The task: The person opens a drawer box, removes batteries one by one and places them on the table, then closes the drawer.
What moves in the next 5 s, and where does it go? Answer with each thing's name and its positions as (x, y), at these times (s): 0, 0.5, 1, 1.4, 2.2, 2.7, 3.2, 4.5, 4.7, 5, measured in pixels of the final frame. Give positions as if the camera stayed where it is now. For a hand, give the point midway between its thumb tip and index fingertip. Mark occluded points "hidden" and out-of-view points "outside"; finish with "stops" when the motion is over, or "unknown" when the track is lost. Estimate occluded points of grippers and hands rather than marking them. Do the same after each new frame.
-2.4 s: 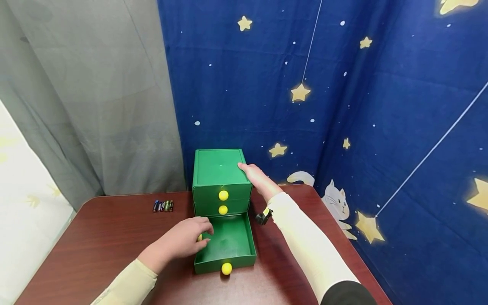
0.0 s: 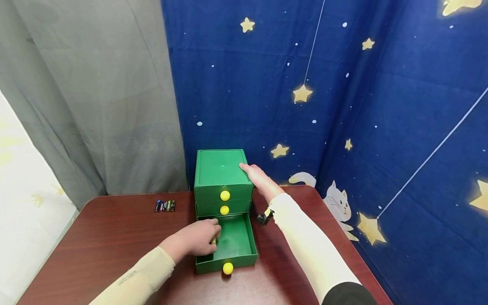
yellow battery: (213, 241) (215, 234) (213, 230) (210, 226) (188, 214) (173, 205) (161, 196) (146, 195) (146, 196) (148, 199)
left hand: (209, 244) (212, 237) (210, 234) (208, 230) (187, 213) (171, 204) (157, 197) (143, 194) stops

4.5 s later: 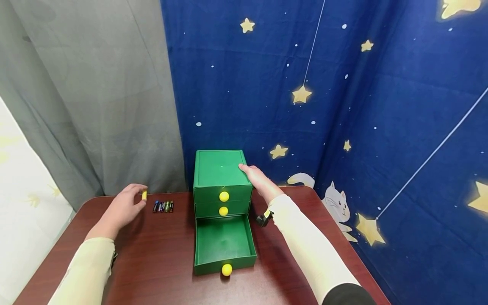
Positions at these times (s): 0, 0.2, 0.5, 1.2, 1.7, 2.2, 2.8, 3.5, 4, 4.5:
yellow battery: (144, 196) (144, 197) (146, 200) (150, 205) stops
left hand: (141, 195) (141, 196) (142, 199) (146, 204) (146, 205) (147, 206) (147, 207) (158, 214) (185, 233) (216, 278)

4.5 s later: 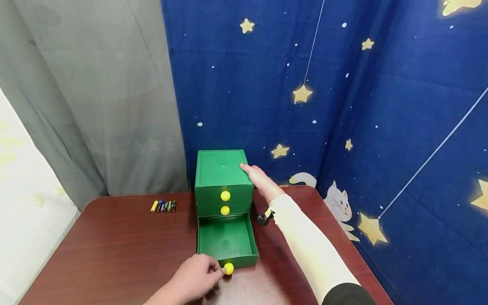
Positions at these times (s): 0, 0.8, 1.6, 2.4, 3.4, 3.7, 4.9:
green drawer with yellow knob: (227, 246) (227, 246) (227, 243) (226, 241) (225, 234) (226, 232) (225, 224)
left hand: (218, 277) (221, 279) (222, 274) (223, 270) (221, 258) (221, 254) (220, 240)

